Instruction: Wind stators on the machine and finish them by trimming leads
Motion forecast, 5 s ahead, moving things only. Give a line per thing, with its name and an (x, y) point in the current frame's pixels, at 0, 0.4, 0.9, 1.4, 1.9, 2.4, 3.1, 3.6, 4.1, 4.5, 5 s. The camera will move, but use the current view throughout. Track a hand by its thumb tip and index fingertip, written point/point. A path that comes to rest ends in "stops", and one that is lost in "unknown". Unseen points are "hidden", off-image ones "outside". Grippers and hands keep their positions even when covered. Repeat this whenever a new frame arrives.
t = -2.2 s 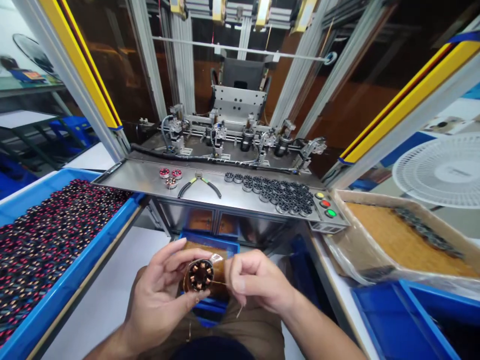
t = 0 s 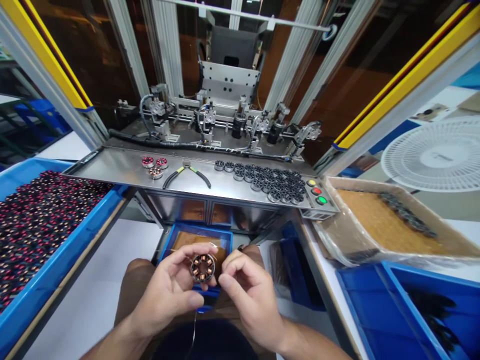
copper-wound stator: (203, 267) (207, 278) (207, 277) (204, 275) (202, 274) (201, 280) (204, 281) (214, 290) (219, 284) (217, 274) (224, 266)
left hand: (204, 293)/(209, 251) (211, 288)/(206, 260) (208, 287)/(207, 266) (211, 286)/(207, 260) (208, 286)/(203, 259) (209, 287)/(207, 262) (211, 292)/(208, 263) (222, 310)/(224, 279) (227, 304)/(214, 268) (227, 298)/(217, 248) (216, 271)/(226, 257)
right hand: (221, 274)/(227, 284) (219, 282)/(223, 277) (214, 283)/(225, 263) (227, 263)/(227, 266) (222, 279)/(225, 285) (226, 282)/(225, 279) (226, 297)/(225, 293) (223, 323)/(219, 311) (244, 300)/(239, 295) (240, 277)/(233, 286) (242, 270)/(237, 278)

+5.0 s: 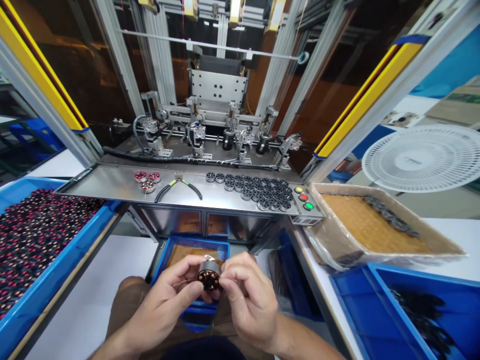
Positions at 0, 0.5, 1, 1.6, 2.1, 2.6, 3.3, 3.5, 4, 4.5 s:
copper-wound stator: (209, 275) (208, 284) (213, 291) (212, 292) (206, 288) (203, 300) (204, 292) (204, 290) (210, 292) (211, 287)
left hand: (202, 280)/(213, 266) (196, 291)/(202, 280) (210, 304)/(220, 292) (209, 310)/(196, 281) (202, 301)/(190, 274) (191, 297)/(208, 280) (203, 306)/(217, 280) (203, 307)/(215, 277) (209, 270)/(227, 308) (205, 259)/(228, 296)
right hand: (226, 277)/(221, 286) (227, 276)/(223, 287) (230, 297)/(225, 300) (221, 275)/(221, 295) (217, 274)/(217, 291) (221, 300)/(215, 302) (217, 308)/(214, 283) (221, 300)/(214, 294) (231, 289)/(223, 298) (233, 286)/(225, 295)

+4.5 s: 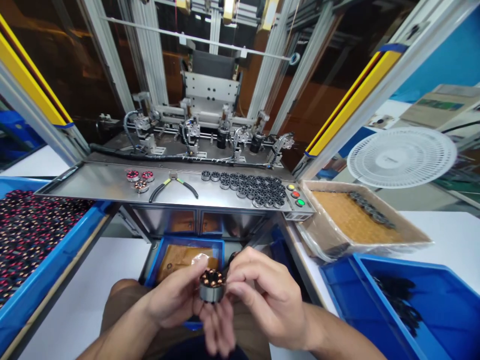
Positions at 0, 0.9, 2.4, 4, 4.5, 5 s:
copper-wound stator: (212, 285) (214, 267) (207, 281) (122, 286) (93, 279) (93, 290)
green and black cutting pliers: (173, 184) (173, 184) (173, 184) (173, 184) (176, 180) (191, 207)
left hand: (205, 258)/(229, 292) (218, 285)/(219, 250) (204, 297)/(207, 266) (123, 297)/(125, 275) (95, 281)/(99, 267) (87, 295)/(88, 276)
right hand: (235, 282)/(228, 292) (238, 268)/(235, 278) (218, 290)/(221, 289) (158, 202)/(168, 181) (166, 190)/(174, 179) (182, 230)/(178, 211)

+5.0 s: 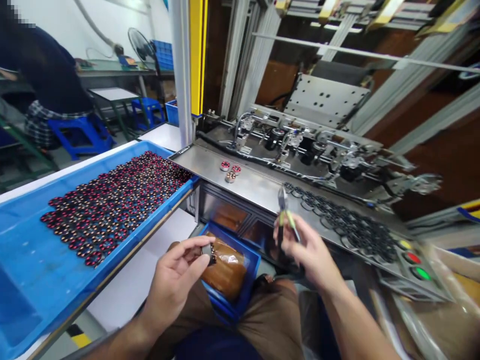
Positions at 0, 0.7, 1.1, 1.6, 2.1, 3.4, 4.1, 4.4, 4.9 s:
copper-wound stator: (208, 253) (254, 277) (253, 280) (254, 285) (259, 290) (258, 293) (260, 295) (262, 298) (237, 285)
green and black cutting pliers: (287, 220) (273, 336) (271, 334) (269, 336) (273, 339) (284, 346) (284, 344) (297, 337) (289, 316)
left hand: (204, 255)/(206, 240) (255, 289)/(255, 262) (251, 290)/(254, 265) (248, 288)/(258, 282) (252, 297)/(265, 292) (239, 294)/(262, 296) (241, 300)/(257, 306) (244, 300)/(262, 304) (226, 290)/(240, 277)
right hand: (276, 239)/(270, 217) outside/(267, 301) outside/(263, 302) outside/(268, 301) outside/(272, 303) outside/(270, 329) outside/(265, 322) outside/(275, 313) outside/(278, 289)

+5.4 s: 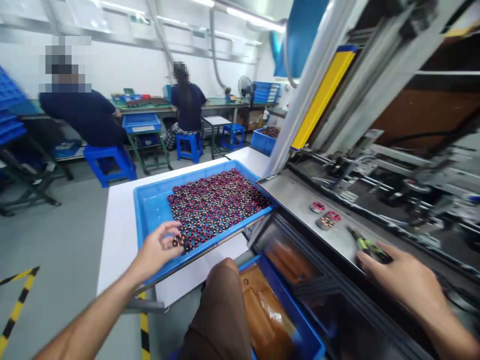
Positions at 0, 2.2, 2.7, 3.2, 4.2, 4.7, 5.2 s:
green and black cutting pliers: (367, 246) (383, 260) stops
red-wound stator: (317, 207) (317, 207) (312, 208) (310, 201) outside outside outside
left hand: (185, 244)/(181, 225) (332, 211)/(331, 207) (328, 209)/(327, 207) (328, 210)/(321, 192) outside outside outside

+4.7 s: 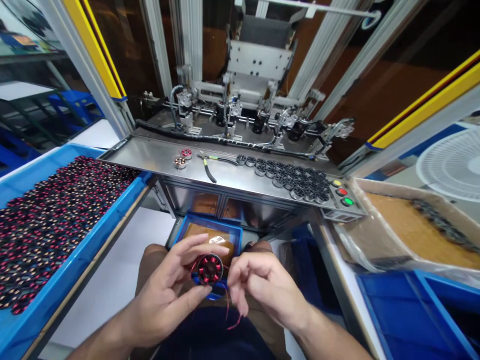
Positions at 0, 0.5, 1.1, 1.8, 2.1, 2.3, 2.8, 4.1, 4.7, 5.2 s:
red-wound stator: (209, 269) (211, 277) (215, 278) (212, 280) (208, 276) (211, 280) (207, 271) (206, 280) (216, 292) (214, 287)
left hand: (207, 285)/(205, 238) (213, 296)/(203, 242) (214, 292)/(215, 255) (215, 287)/(215, 263) (212, 281)/(213, 259) (214, 286)/(218, 263) (214, 282)/(212, 255) (210, 289)/(215, 262) (227, 314)/(232, 280) (227, 296)/(217, 271)
right hand: (236, 288)/(227, 287) (231, 312)/(239, 316) (237, 273)/(242, 283) (228, 279)/(231, 277) (232, 262)/(232, 271) (228, 271)/(230, 270) (230, 275)/(232, 283) (233, 305)/(228, 300) (224, 331)/(220, 319) (244, 296)/(235, 292)

